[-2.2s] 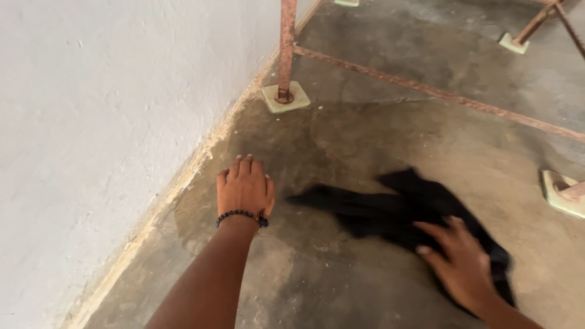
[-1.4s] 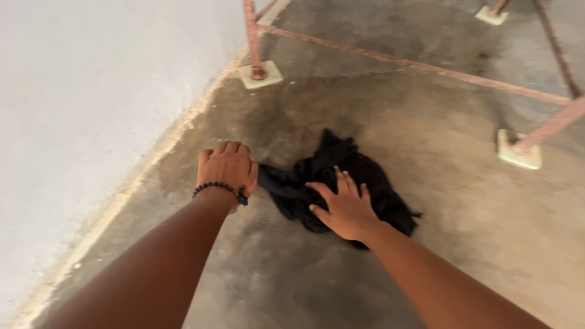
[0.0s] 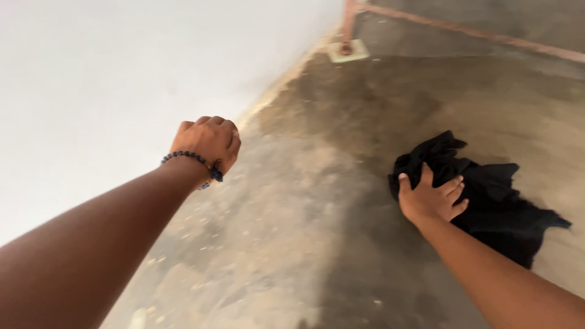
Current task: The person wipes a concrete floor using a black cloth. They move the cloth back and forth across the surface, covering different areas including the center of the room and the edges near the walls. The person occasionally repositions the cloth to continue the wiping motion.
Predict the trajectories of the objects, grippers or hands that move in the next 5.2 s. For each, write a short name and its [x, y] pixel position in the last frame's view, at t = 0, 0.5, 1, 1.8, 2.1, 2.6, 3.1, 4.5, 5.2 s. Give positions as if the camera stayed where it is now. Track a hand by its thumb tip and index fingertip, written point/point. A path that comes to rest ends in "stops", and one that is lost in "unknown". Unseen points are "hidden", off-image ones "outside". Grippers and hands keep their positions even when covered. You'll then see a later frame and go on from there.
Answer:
black cloth: [475, 199] [405, 179] [262, 181] [197, 202] [262, 156] [267, 165] [258, 165] [50, 304] [290, 154]
left hand: [234, 135]/[229, 137] [192, 172]/[190, 166] [176, 168]/[173, 160] [166, 166]/[161, 158] [139, 169]/[134, 162] [81, 168]/[79, 158] outside outside [72, 249]/[69, 230]
right hand: [403, 176]/[428, 165] [332, 171]/[352, 151] [202, 220]/[209, 195] [167, 227]/[164, 206] [243, 166]/[254, 139] [249, 182]/[257, 159] [242, 179]/[249, 152] outside [284, 168]/[289, 145]

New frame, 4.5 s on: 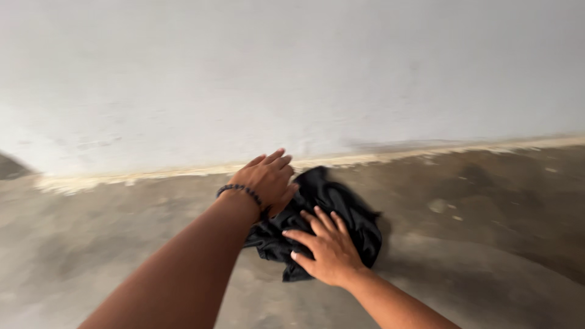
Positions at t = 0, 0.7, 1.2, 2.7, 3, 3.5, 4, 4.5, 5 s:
black cloth: [320, 221] [554, 263] outside outside [540, 321] outside outside outside outside
left hand: [295, 187]/[289, 169] [359, 201]/[354, 185] [392, 212]/[386, 196] [453, 258]/[447, 234] [454, 262]/[461, 243] [546, 328]/[543, 300] outside/[545, 300] outside/[535, 300] outside/[526, 298]
right hand: [294, 253]/[287, 229] [537, 271]/[557, 254] outside [505, 312]/[546, 295] outside/[497, 301] outside outside outside outside

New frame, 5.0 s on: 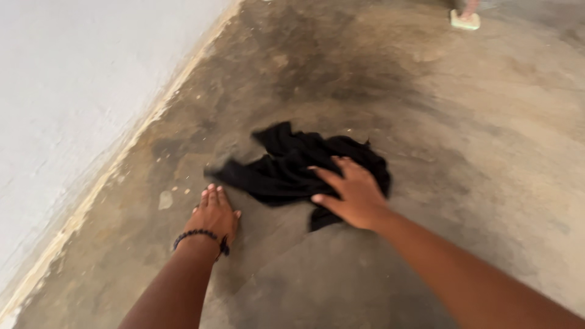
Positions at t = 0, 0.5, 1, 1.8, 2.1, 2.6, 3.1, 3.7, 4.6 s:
black cloth: [311, 172] [536, 170] [408, 154] [334, 223] [340, 226] [354, 227] [546, 220] [557, 227] outside
left hand: [238, 210]/[218, 188] [237, 205]/[220, 184] [243, 212]/[214, 187] [257, 223]/[222, 187] [250, 225]/[217, 195] [310, 181]/[277, 182] [330, 196]/[317, 159] [342, 194]/[326, 155] [404, 241]/[391, 199]
right hand: [316, 197]/[316, 167] [529, 182]/[578, 172] [352, 174]/[370, 139] [328, 270]/[322, 231] [327, 277]/[321, 236] [351, 266]/[341, 231] [549, 247]/[560, 215] [502, 224]/[522, 204] outside

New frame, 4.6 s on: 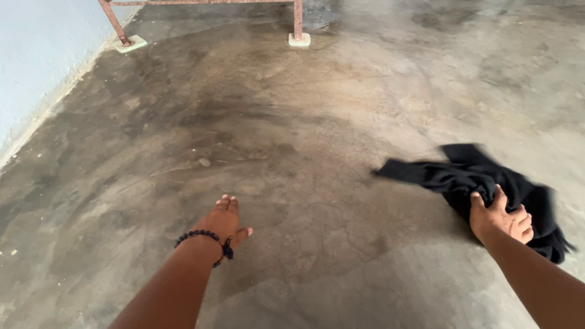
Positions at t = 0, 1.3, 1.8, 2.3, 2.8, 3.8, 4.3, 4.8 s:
black cloth: [489, 194] [371, 176] [371, 172] [373, 165] [367, 140] [477, 111] [463, 134] outside
left hand: [248, 229]/[233, 197] [292, 156]/[263, 122] [317, 126]/[307, 89] [337, 146]/[327, 119] [355, 141]/[346, 121] [372, 130]/[356, 113] [372, 135]/[358, 118] [372, 134]/[361, 123]
right hand: [467, 191]/[494, 183] [358, 209]/[354, 184] [358, 202]/[355, 179] [364, 182]/[358, 165] [353, 154]/[352, 142] [438, 110]/[458, 103] [464, 145]/[477, 131] outside

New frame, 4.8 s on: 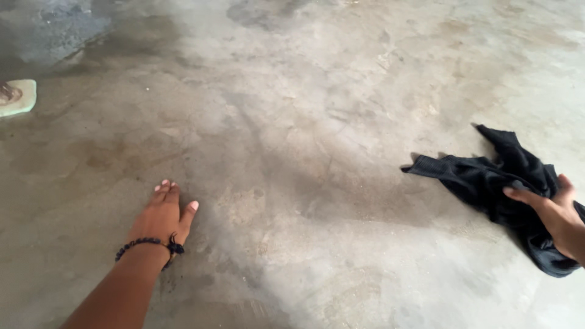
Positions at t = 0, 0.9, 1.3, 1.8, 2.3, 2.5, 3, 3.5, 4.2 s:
black cloth: [512, 192] [336, 203] [473, 208] [502, 265] [386, 297] [394, 317] outside outside outside
left hand: [191, 203]/[171, 184] [196, 198]/[177, 179] [194, 198]/[176, 177] [196, 212]/[178, 186] [298, 220]/[273, 187] [332, 235]/[307, 198] [365, 259]/[335, 212] [324, 315]/[283, 257] outside/[280, 275]
right hand: [506, 189]/[558, 178] [293, 243]/[300, 197] [451, 215]/[476, 194] [443, 257]/[478, 236] outside/[342, 292] outside/[360, 316] outside [525, 319]/[566, 291] outside

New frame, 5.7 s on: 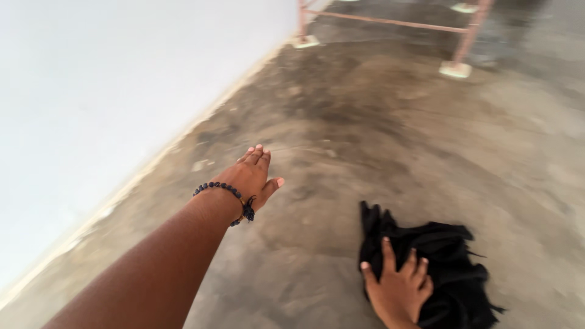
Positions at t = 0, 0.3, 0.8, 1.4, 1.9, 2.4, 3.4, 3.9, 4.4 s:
black cloth: [428, 270] [373, 256] [356, 252] [198, 244] [29, 280] outside [6, 289] outside [296, 264]
left hand: [281, 179]/[265, 151] [203, 194]/[185, 161] [80, 234]/[67, 199] outside outside outside outside outside [105, 284]/[105, 257]
right hand: [364, 266]/[387, 241] [318, 261]/[337, 233] [318, 261]/[338, 222] [149, 250]/[181, 213] outside outside outside outside [292, 279]/[307, 247]

